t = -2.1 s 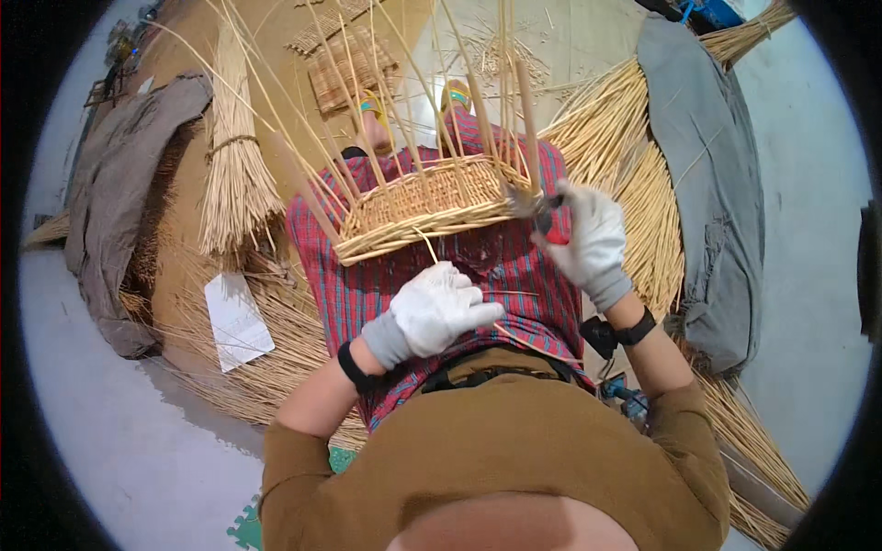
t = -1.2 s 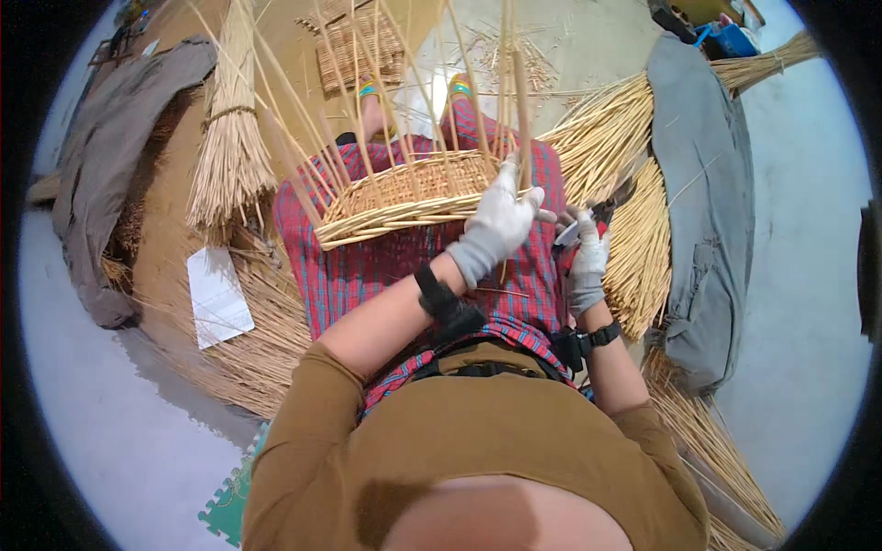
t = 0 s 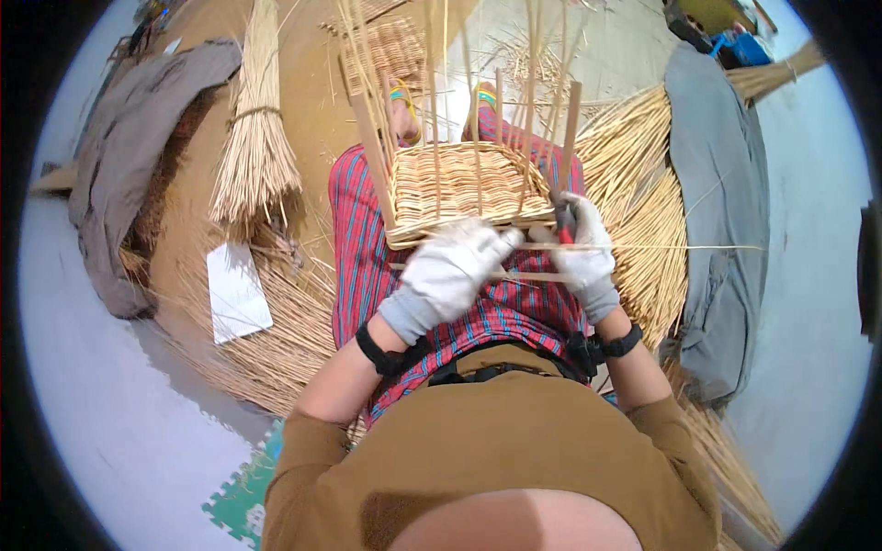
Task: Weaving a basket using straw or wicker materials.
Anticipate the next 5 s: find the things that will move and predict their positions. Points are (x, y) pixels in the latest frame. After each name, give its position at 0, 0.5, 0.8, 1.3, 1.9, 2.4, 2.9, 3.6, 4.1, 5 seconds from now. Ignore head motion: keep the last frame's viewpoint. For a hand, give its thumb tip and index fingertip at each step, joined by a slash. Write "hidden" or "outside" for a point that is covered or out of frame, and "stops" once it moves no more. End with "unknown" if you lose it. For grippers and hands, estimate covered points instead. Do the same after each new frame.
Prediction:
unfinished wicker basket: (466, 193) (474, 193) (473, 191) (469, 196) (473, 192) (469, 192) (467, 190) (467, 196) (446, 192) (460, 206)
red-handled pruning shears: (562, 215) (458, 245) (452, 240) (582, 230) (541, 251) (530, 249) (571, 222) (561, 315) (572, 330) hidden
thin wicker strand: (510, 275) (571, 356) (571, 343) (124, 249) hidden hidden hidden hidden hidden hidden
thin wicker strand: (593, 247) (607, 339) (592, 320) (156, 282) hidden hidden hidden hidden hidden hidden
left hand: (482, 264)/(503, 240) (464, 314)/(486, 301) (471, 308)/(490, 296) (241, 306)/(240, 303) (447, 263)/(444, 248) (462, 246)/(456, 242) (426, 227)/(440, 227) (477, 229)/(484, 235) (558, 215)/(539, 177) (376, 235)/(373, 227)
right hand: (535, 232)/(558, 200) (479, 269)/(491, 233) (477, 264)/(486, 235) (574, 250)/(595, 211) (542, 275)/(556, 217) (530, 252)/(522, 217) (550, 251)/(582, 197) (542, 321)/(560, 321) (583, 280)/(589, 283) (547, 207)/(551, 191)

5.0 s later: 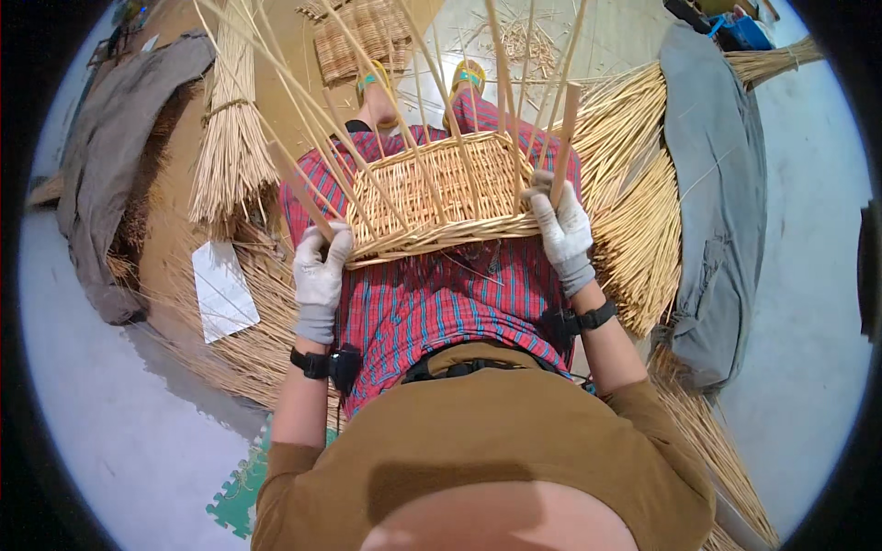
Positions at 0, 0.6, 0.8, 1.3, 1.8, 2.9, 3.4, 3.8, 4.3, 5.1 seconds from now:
unfinished wicker basket: (438, 197) (427, 197) (425, 194) (425, 181) (420, 179) (435, 168) (428, 170) (425, 174) (424, 178) (425, 167)
thick wicker rod: hidden hidden hidden hidden hidden hidden hidden hidden (644, 158) (558, 215)
left hand: (348, 236)/(345, 226) (325, 206)/(316, 191) (324, 200)/(297, 179) (405, 216)/(380, 172) (390, 207)/(372, 178) (407, 216)/(406, 186) (426, 220)/(433, 192) (424, 236)/(426, 212) (440, 228)/(440, 203) (438, 224)/(444, 187)
right hand: (529, 201)/(534, 182) (502, 219)/(511, 174) (498, 218)/(501, 169) (427, 215)/(440, 150) (417, 200)/(431, 173) (564, 198)/(566, 186) (568, 174)/(569, 174) (538, 121)/(545, 123) (632, 175)/(634, 173) (588, 193)/(579, 192)

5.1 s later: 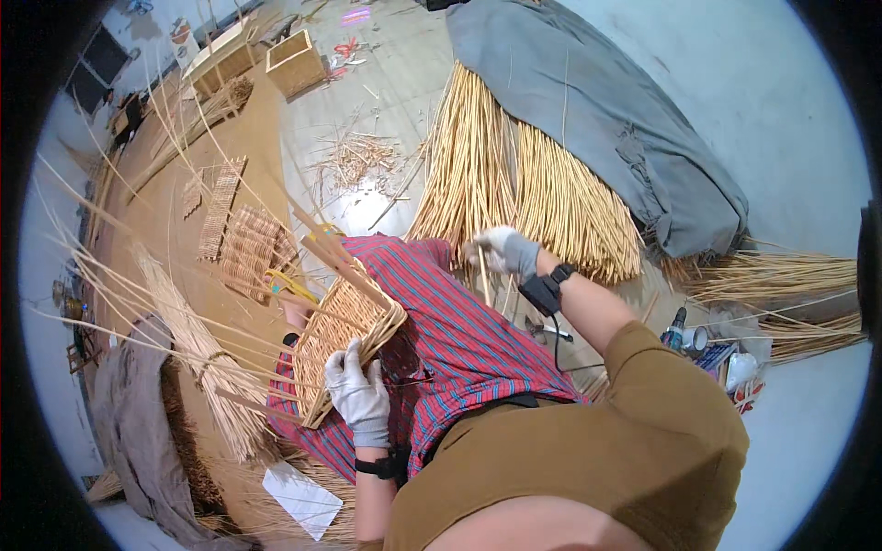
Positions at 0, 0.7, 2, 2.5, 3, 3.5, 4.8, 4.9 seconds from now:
thick wicker rod: (482, 262) (497, 300) (497, 300) hidden hidden hidden hidden hidden
thick wicker rod: hidden (476, 197) (536, 298) hidden hidden hidden hidden hidden
left hand: (375, 366)/(354, 342) (366, 368)/(350, 348) (356, 368)/(344, 348) (362, 378)/(347, 362) (365, 382)/(349, 363) (371, 381)/(350, 366) stops
right hand: (474, 234)/(467, 241) (472, 219)/(472, 224) (552, 325)/(551, 324) (479, 225)/(485, 228) (411, 208)/(420, 211) (469, 201)/(482, 197) (449, 207)/(460, 207) (450, 206)/(460, 207)

